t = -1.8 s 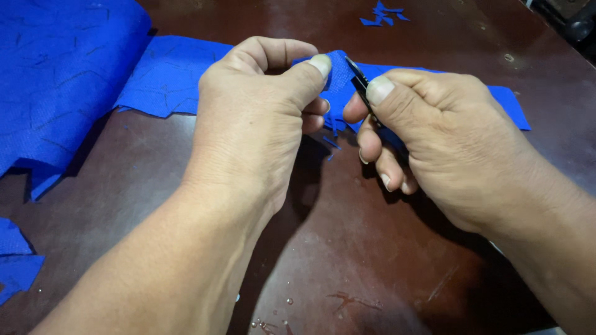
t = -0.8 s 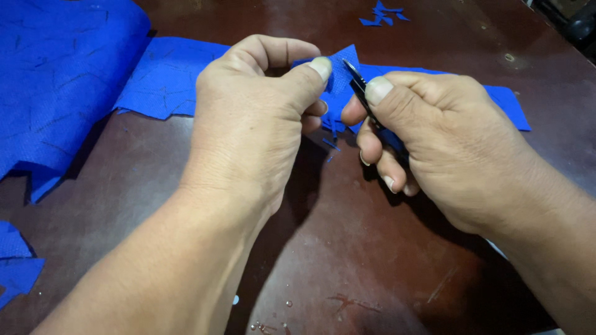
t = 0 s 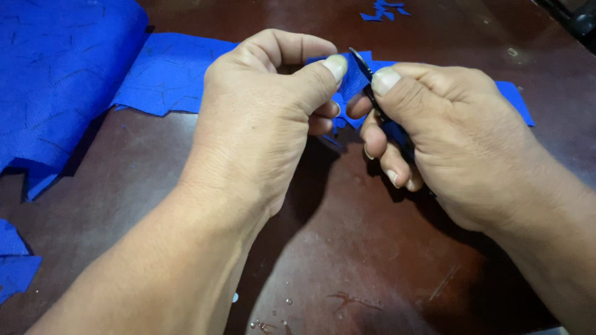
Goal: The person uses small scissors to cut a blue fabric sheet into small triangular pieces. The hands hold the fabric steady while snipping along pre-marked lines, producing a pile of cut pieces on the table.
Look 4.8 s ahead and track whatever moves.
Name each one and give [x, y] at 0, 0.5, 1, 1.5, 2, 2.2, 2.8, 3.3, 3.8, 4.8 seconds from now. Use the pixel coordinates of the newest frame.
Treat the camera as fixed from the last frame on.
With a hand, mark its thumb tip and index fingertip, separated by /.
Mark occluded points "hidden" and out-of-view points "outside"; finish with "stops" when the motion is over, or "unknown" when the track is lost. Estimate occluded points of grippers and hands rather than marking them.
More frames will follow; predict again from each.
black thread snips: [387, 119] [396, 115] [419, 105] [422, 99] [407, 89] [416, 85] [414, 83] [407, 92] [389, 99] [361, 141]
small blue fabric piece: [346, 74] [346, 77] [323, 78] [319, 73] [149, 72] [48, 135] outside hidden hidden hidden
left hand: [342, 59]/[333, 58] [337, 61]/[334, 55] outside/[316, 41] [305, 30]/[299, 38] [139, 70]/[145, 39] outside/[48, 95] outside [307, 108]/[319, 65] [297, 134]/[289, 94] [277, 132]/[267, 128]
right hand: [375, 72]/[353, 113] [387, 65]/[366, 102] [427, 51]/[381, 78] [429, 55]/[393, 66] [381, 94]/[377, 64] [395, 85]/[385, 67] [391, 93]/[381, 75] [384, 95]/[392, 54] [374, 112]/[365, 79] outside

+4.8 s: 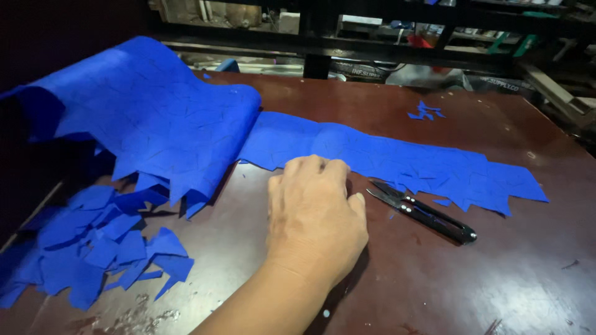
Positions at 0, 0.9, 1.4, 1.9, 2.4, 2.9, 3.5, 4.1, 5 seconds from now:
black thread snips: [421, 212] [418, 214] [450, 202] [578, 211] [533, 192] [584, 189] [585, 202] [582, 197] [517, 236]
long blue fabric strip: [382, 160] [382, 160] [382, 160] [404, 152] [382, 156] [396, 161] [401, 143] [398, 155] [404, 139]
left hand: [355, 196]/[346, 192] [367, 212]/[353, 200] [401, 212]/[390, 188] [451, 220]/[420, 199] [425, 214]/[397, 201] [541, 224]/[525, 236] [477, 170]/[480, 182] [441, 154]/[441, 169] [449, 167]/[417, 174]
right hand: [559, 21]/[563, 5] [425, 202]/[422, 174] [454, 213]/[460, 204] [588, 173]/[559, 170] [501, 190]/[508, 185] [514, 184]/[526, 158] [516, 194]/[542, 188] outside/[534, 161] [512, 192]/[469, 196]

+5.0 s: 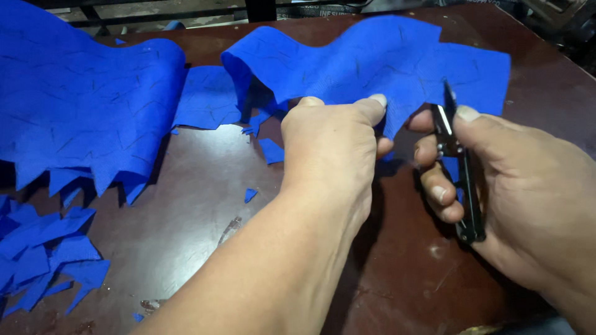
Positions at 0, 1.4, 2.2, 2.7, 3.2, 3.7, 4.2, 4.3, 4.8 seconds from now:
black thread snips: [455, 160] [452, 168] [440, 147] stops
long blue fabric strip: [340, 73] [328, 53] [319, 57] [323, 60] [323, 62] [324, 62] [324, 66] [324, 65] [334, 63]
right hand: [456, 110]/[414, 125] [444, 117]/[405, 130] [427, 99]/[402, 120] [426, 98]/[402, 118] [424, 98]/[404, 118] [421, 102]/[406, 121] [423, 105]/[417, 135] [423, 104]/[410, 126] [426, 100]/[418, 136]

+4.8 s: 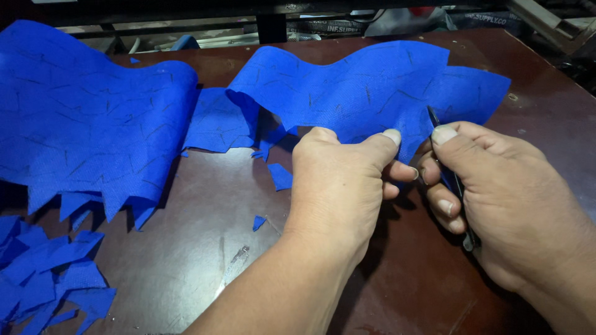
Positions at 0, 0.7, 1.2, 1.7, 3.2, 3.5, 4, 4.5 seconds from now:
black thread snips: [453, 179] [453, 178] [477, 177] [470, 180] [444, 179] [446, 181] stops
long blue fabric strip: [345, 93] [346, 99] [350, 93] [335, 100] [327, 102] [332, 105] [340, 109] [339, 110]
left hand: [396, 130]/[363, 140] [397, 133]/[366, 143] [388, 127]/[361, 143] [373, 123]/[360, 132] [362, 133]/[351, 121] [361, 140]/[346, 128] [367, 146]/[350, 132] [365, 148]/[346, 133]
right hand: [437, 131]/[429, 168] [435, 129]/[434, 166] [451, 129]/[421, 151] [445, 137]/[409, 165] [423, 131]/[394, 158] [419, 137]/[399, 161] [418, 141]/[407, 174] [416, 143]/[406, 176]

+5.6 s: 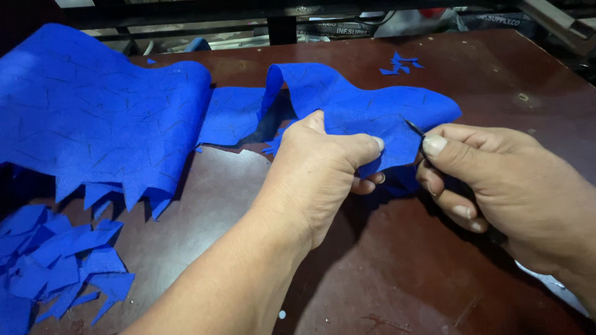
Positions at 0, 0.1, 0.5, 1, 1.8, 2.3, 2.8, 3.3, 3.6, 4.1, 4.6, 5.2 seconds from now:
black thread snips: [453, 181] [452, 180] [452, 180] [450, 178] [490, 119] [409, 131] [448, 138] [430, 137] [425, 151] [432, 153] [444, 134] [429, 131]
long blue fabric strip: [354, 108] [354, 109] [355, 110] [357, 112] [365, 99] [349, 108] [347, 113] [335, 112] [329, 107] [332, 113] [327, 120] [331, 112]
left hand: [379, 146]/[362, 133] [380, 148]/[359, 136] [384, 145]/[365, 136] [385, 150]/[374, 143] [364, 123]/[355, 133] [370, 122]/[355, 135] [342, 120]/[297, 114] [350, 121]/[324, 111] [336, 114]/[331, 120] [348, 122]/[338, 130] [363, 135]/[350, 130] [366, 148]/[350, 127]
right hand: [426, 136]/[430, 188] [426, 136]/[428, 188] [425, 135]/[428, 187] [422, 133]/[427, 185] [491, 63]/[445, 85] [403, 122]/[395, 133] [451, 112]/[426, 112] [408, 102]/[380, 121] [404, 122]/[383, 143] [410, 124]/[389, 152] [403, 118]/[401, 157] [395, 125]/[412, 164]

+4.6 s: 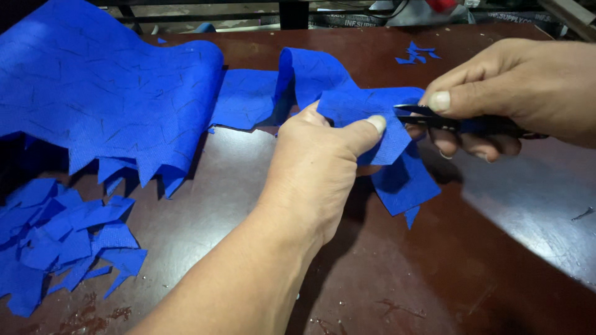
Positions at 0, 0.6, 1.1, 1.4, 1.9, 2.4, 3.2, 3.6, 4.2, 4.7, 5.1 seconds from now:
black thread snips: [466, 123] [450, 119] [444, 118] [447, 109] [445, 113] [443, 114] [436, 113] [439, 109] [435, 113] [436, 110] [436, 106]
long blue fabric strip: [349, 102] [354, 94] [355, 88] [358, 81] [360, 77] [360, 74] [360, 76] stops
left hand: [385, 119]/[373, 113] [388, 131]/[372, 110] [388, 131]/[369, 108] [370, 99]/[358, 109] [349, 89]/[351, 107] [350, 91]/[357, 103] [357, 90]/[366, 101] [383, 124]/[351, 120] [383, 116]/[352, 126] [376, 127]/[355, 113] [372, 117]/[353, 120]
right hand: [424, 105]/[419, 146] [416, 112]/[430, 153] [410, 111]/[440, 151] [413, 97]/[433, 136] [414, 104]/[428, 145] [411, 107]/[438, 147] [404, 108]/[419, 143] [410, 101]/[428, 138] [404, 106]/[410, 142] [405, 105]/[399, 137] [406, 96]/[409, 129]

